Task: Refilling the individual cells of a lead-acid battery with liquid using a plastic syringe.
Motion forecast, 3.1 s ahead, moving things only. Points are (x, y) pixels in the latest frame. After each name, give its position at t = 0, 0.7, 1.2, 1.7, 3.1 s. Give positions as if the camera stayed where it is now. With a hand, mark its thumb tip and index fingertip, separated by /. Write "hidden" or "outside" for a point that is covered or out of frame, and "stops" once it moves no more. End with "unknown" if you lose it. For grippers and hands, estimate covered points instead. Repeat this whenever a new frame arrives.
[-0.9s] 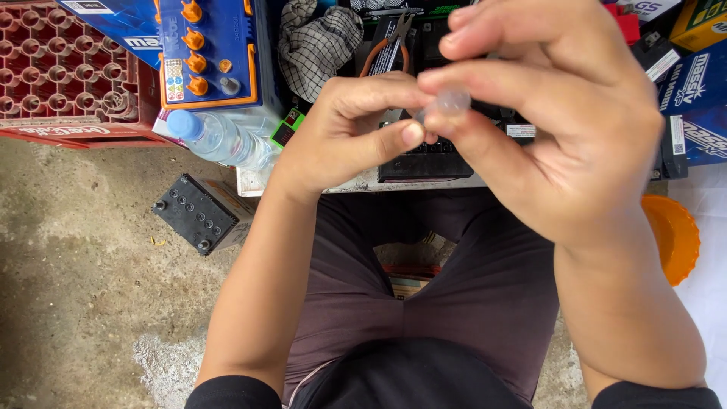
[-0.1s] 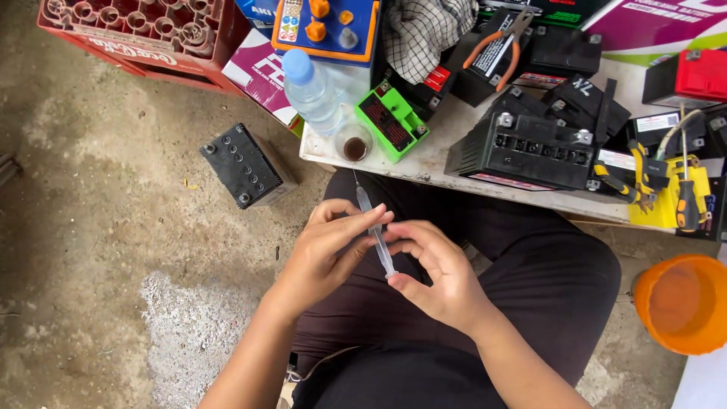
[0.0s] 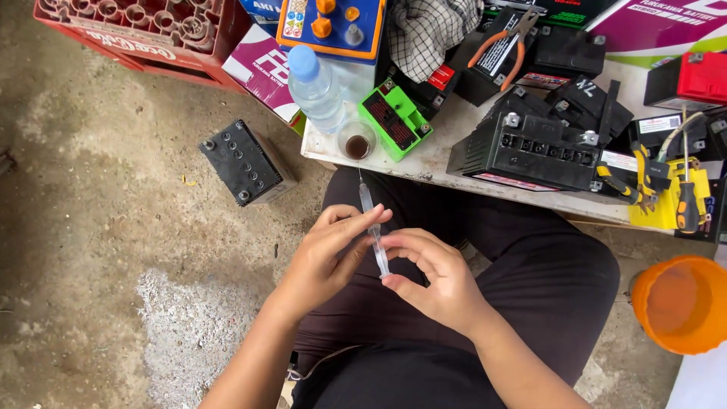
clear plastic syringe with needle: (373, 227) (362, 212) (361, 195) (361, 186) (359, 174)
left hand: (373, 241)/(382, 206) (381, 268)/(362, 199) (372, 234)/(348, 196) (369, 218)/(339, 199) (362, 200)/(329, 198)
right hand: (382, 278)/(382, 238) (409, 265)/(406, 235) (490, 271)/(497, 245) stops

